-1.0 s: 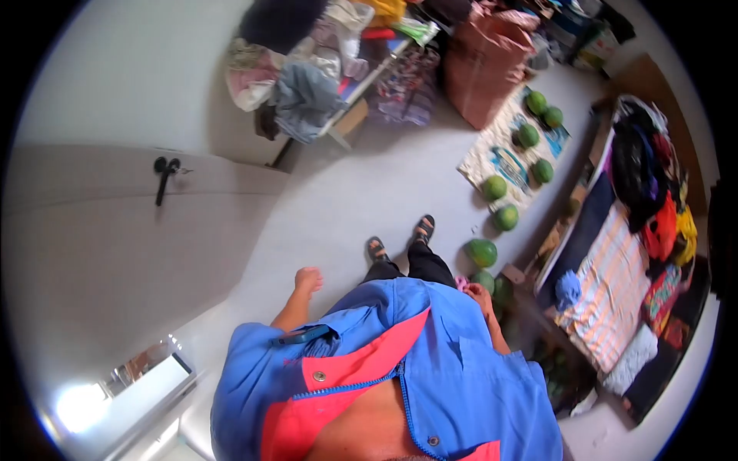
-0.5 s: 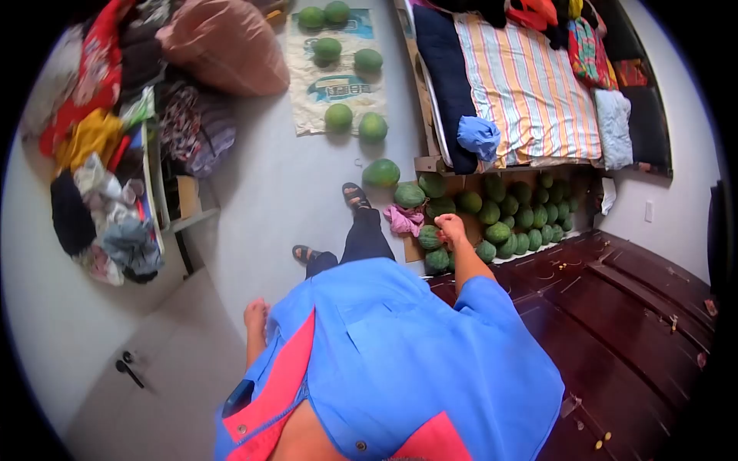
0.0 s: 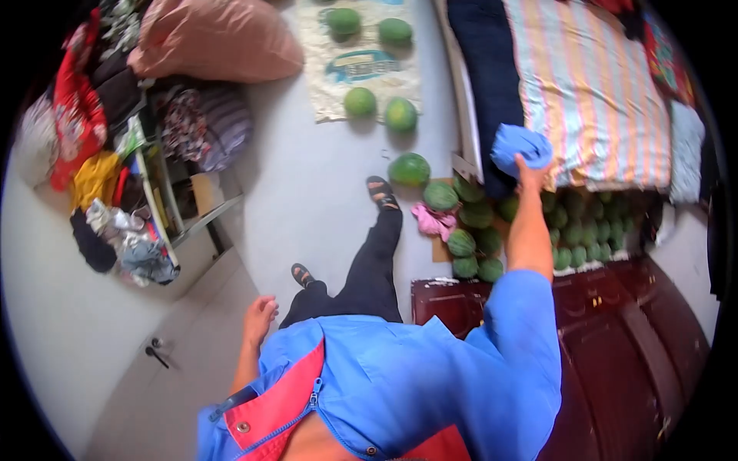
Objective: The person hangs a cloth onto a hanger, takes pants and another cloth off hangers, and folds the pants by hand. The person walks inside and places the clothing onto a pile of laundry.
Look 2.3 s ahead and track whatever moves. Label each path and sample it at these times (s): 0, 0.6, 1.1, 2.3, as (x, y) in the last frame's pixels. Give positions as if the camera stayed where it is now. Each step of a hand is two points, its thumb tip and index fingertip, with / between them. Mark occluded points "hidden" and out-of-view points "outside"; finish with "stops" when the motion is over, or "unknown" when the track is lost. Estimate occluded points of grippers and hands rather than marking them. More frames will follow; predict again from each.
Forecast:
light blue folded cloth: (520, 150) (443, 164) (157, 295) (79, 240)
left hand: (271, 300)/(273, 296) (274, 294)/(275, 288) (152, 311)/(152, 293) (77, 250)/(77, 256)
right hand: (515, 153)/(550, 159) (441, 170)/(452, 162) (160, 313)/(154, 281) (75, 249)/(64, 237)

